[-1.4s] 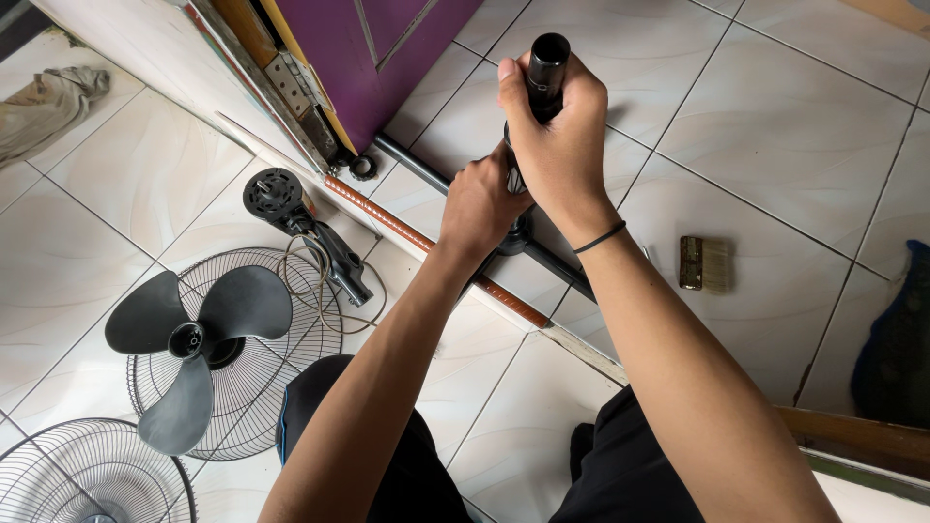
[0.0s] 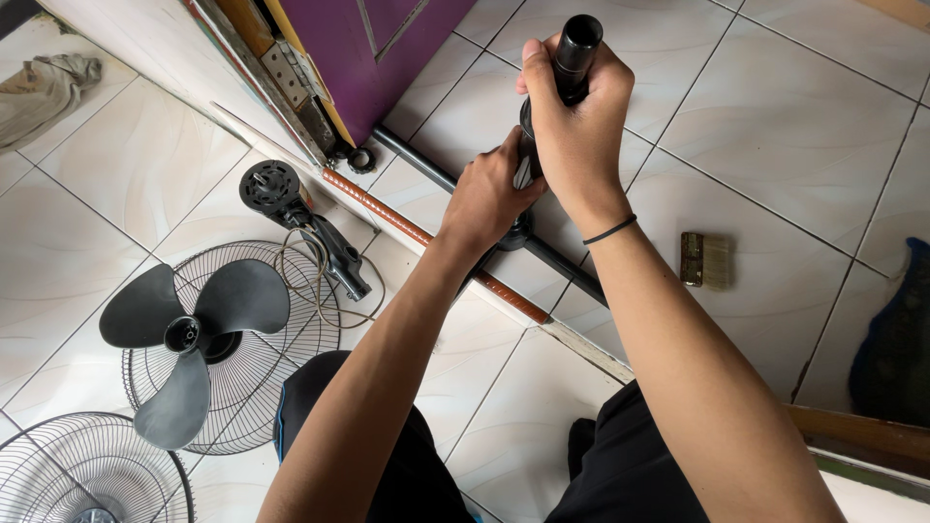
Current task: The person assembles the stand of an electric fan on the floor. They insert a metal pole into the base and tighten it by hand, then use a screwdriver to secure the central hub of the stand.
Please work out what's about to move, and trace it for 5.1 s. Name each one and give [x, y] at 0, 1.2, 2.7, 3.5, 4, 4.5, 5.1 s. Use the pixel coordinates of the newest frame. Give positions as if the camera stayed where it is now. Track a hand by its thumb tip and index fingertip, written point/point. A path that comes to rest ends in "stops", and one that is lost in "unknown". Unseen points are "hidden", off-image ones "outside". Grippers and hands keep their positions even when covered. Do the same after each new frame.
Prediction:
black fan stand pole: [538, 128] [538, 143] [538, 151] [534, 154] [542, 154] [535, 153] [539, 128]
left hand: [547, 183]/[526, 148] [548, 193]/[525, 141] [541, 200]/[523, 181] [548, 198]/[525, 180] [553, 197]/[524, 185] [546, 202]/[523, 193] [545, 193]/[526, 162]
right hand: [529, 48]/[535, 82] [527, 48]/[537, 109] [509, 68]/[530, 126] [502, 81]/[517, 133] [512, 62]/[538, 124] [515, 58]/[535, 124] [542, 42]/[543, 79]

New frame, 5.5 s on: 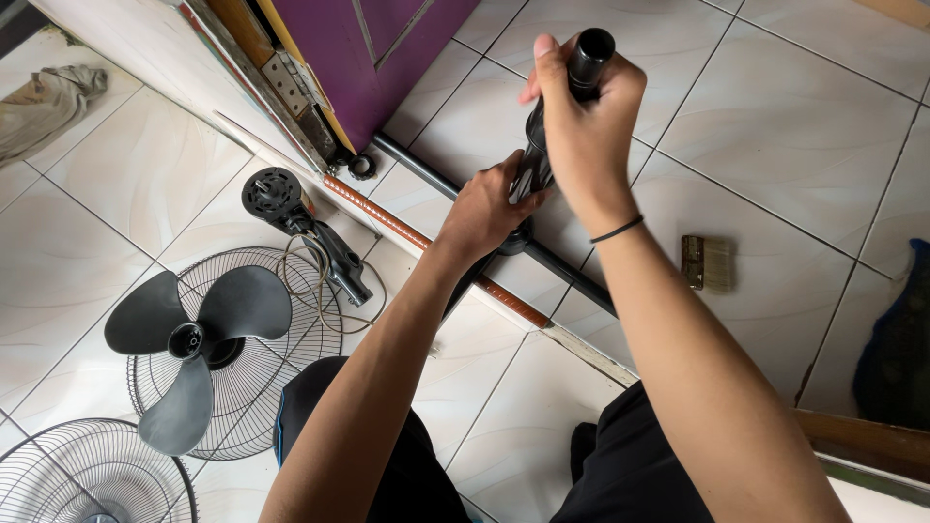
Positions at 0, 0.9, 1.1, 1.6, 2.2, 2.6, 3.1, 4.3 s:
black cross-shaped fan base: [513, 238] [513, 238] [513, 238] [513, 238] [507, 231] [514, 218] stops
left hand: [549, 196]/[526, 177] [547, 200]/[529, 176] [541, 196]/[526, 170] [544, 197]/[524, 168] [474, 294]/[463, 273] [463, 274]/[464, 271] [539, 216]/[520, 157] [550, 188]/[533, 158]
right hand: [542, 43]/[543, 88] [519, 67]/[542, 117] [527, 44]/[531, 79] [533, 46]/[532, 95] [511, 59]/[521, 102] [536, 41]/[541, 87] [549, 29]/[551, 94] [539, 41]/[548, 106]

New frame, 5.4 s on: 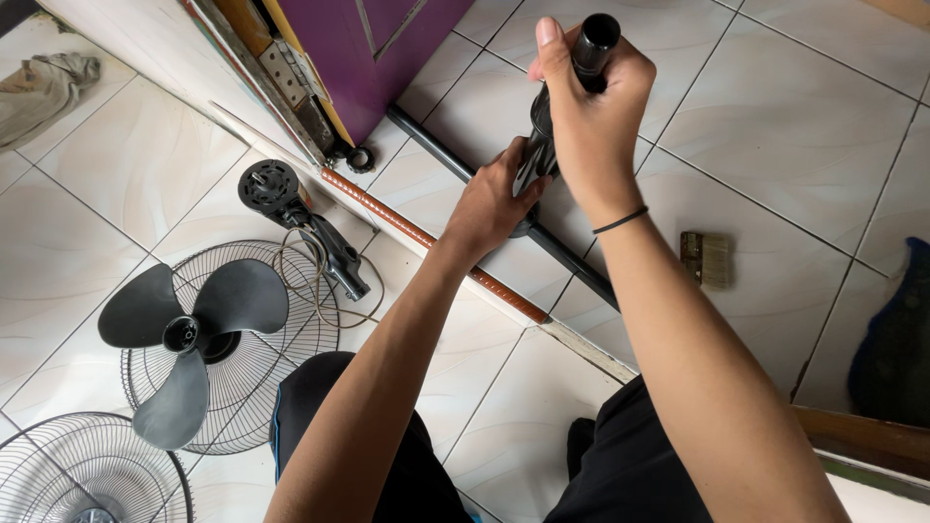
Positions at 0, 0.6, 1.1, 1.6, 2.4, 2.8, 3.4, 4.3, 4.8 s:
black fan stand pole: [545, 119] [554, 131] [572, 123] [545, 134] [524, 131] [522, 125] [517, 123] [536, 123] [545, 116]
left hand: [550, 181]/[532, 155] [550, 184]/[531, 162] [547, 186]/[535, 156] [542, 185]/[522, 155] [543, 179]/[516, 140] [543, 177]/[516, 133] [542, 178]/[521, 132] [549, 177]/[531, 135] [551, 173]/[534, 138]
right hand: [546, 32]/[547, 77] [537, 36]/[546, 101] [555, 35]/[576, 99] [524, 46]/[545, 103] [511, 61]/[520, 86] [510, 62]/[518, 83] [497, 65]/[504, 80] [525, 59]/[527, 67] [549, 32]/[548, 69]

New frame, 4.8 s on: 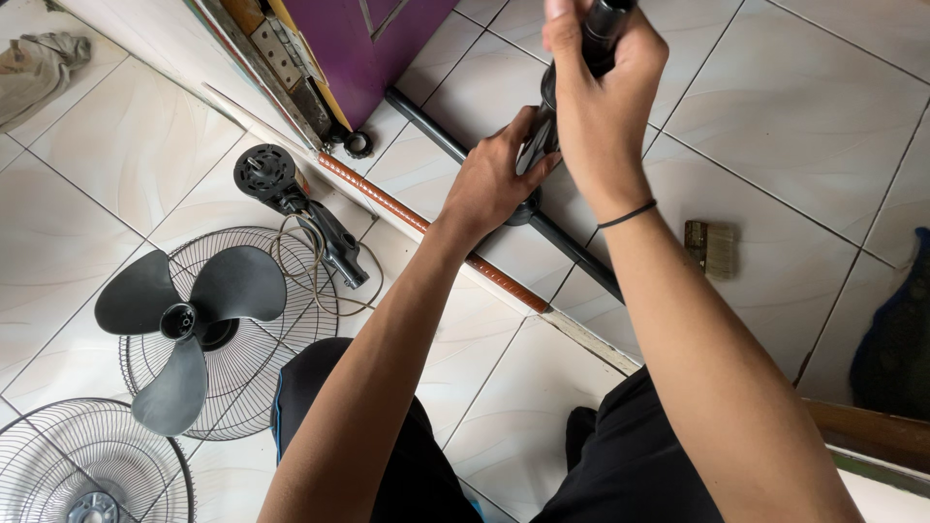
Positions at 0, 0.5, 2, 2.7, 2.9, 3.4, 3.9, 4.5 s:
black fan stand pole: [551, 99] [553, 97] [559, 116] [553, 120] [553, 109] [549, 107] [550, 104] [544, 111]
left hand: [557, 159]/[540, 123] [559, 161]/[542, 122] [561, 171]/[537, 145] [547, 176]/[539, 129] [548, 173]/[536, 127] [552, 171]/[537, 137] [549, 174]/[537, 143] [552, 171]/[534, 135]
right hand: [557, 6]/[555, 46] outside/[568, 48] [537, 21]/[561, 95] [533, 23]/[545, 90] [552, 16]/[556, 67] [544, 13]/[549, 73] [560, 11]/[557, 71] outside/[563, 67]

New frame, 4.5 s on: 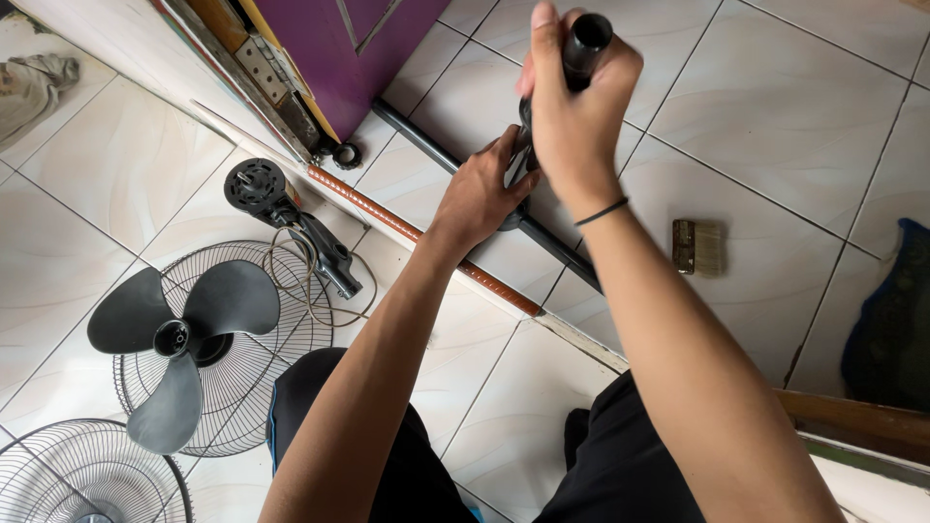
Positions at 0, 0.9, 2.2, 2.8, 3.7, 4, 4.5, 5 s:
left hand: [541, 174]/[523, 140] [533, 170]/[508, 142] [544, 175]/[525, 142] [537, 170]/[510, 138] [533, 165]/[508, 123] [543, 165]/[523, 116] [540, 170]/[518, 119] [549, 160]/[520, 125]
right hand: [541, 5]/[546, 73] [494, 59]/[502, 77] [528, 50]/[528, 64] [495, 72]/[506, 80] [490, 72]/[506, 73] [511, 54]/[522, 62] [503, 66]/[514, 68] [536, 16]/[544, 34]

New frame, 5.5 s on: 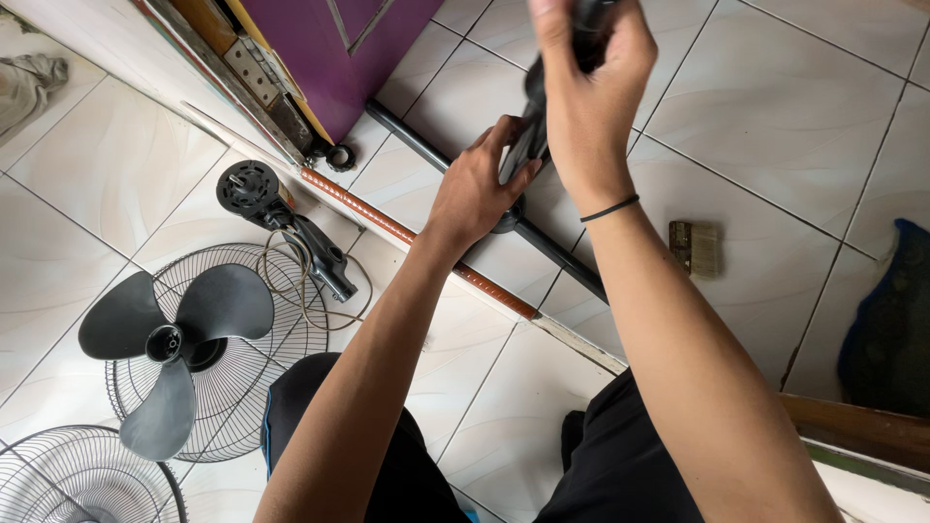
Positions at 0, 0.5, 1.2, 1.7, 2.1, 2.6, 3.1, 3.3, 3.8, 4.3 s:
black fan stand pole: [538, 94] [531, 107] [539, 100] [518, 113] [540, 126] [545, 117] [526, 108] [526, 112] [537, 120] [541, 116]
right hand: outside/[548, 41] [546, 8]/[540, 67] outside/[539, 62] [503, 32]/[513, 76] [493, 55]/[517, 104] [524, 29]/[534, 84] [522, 13]/[529, 67] [534, 5]/[537, 77] [504, 31]/[531, 101] [514, 22]/[533, 86]

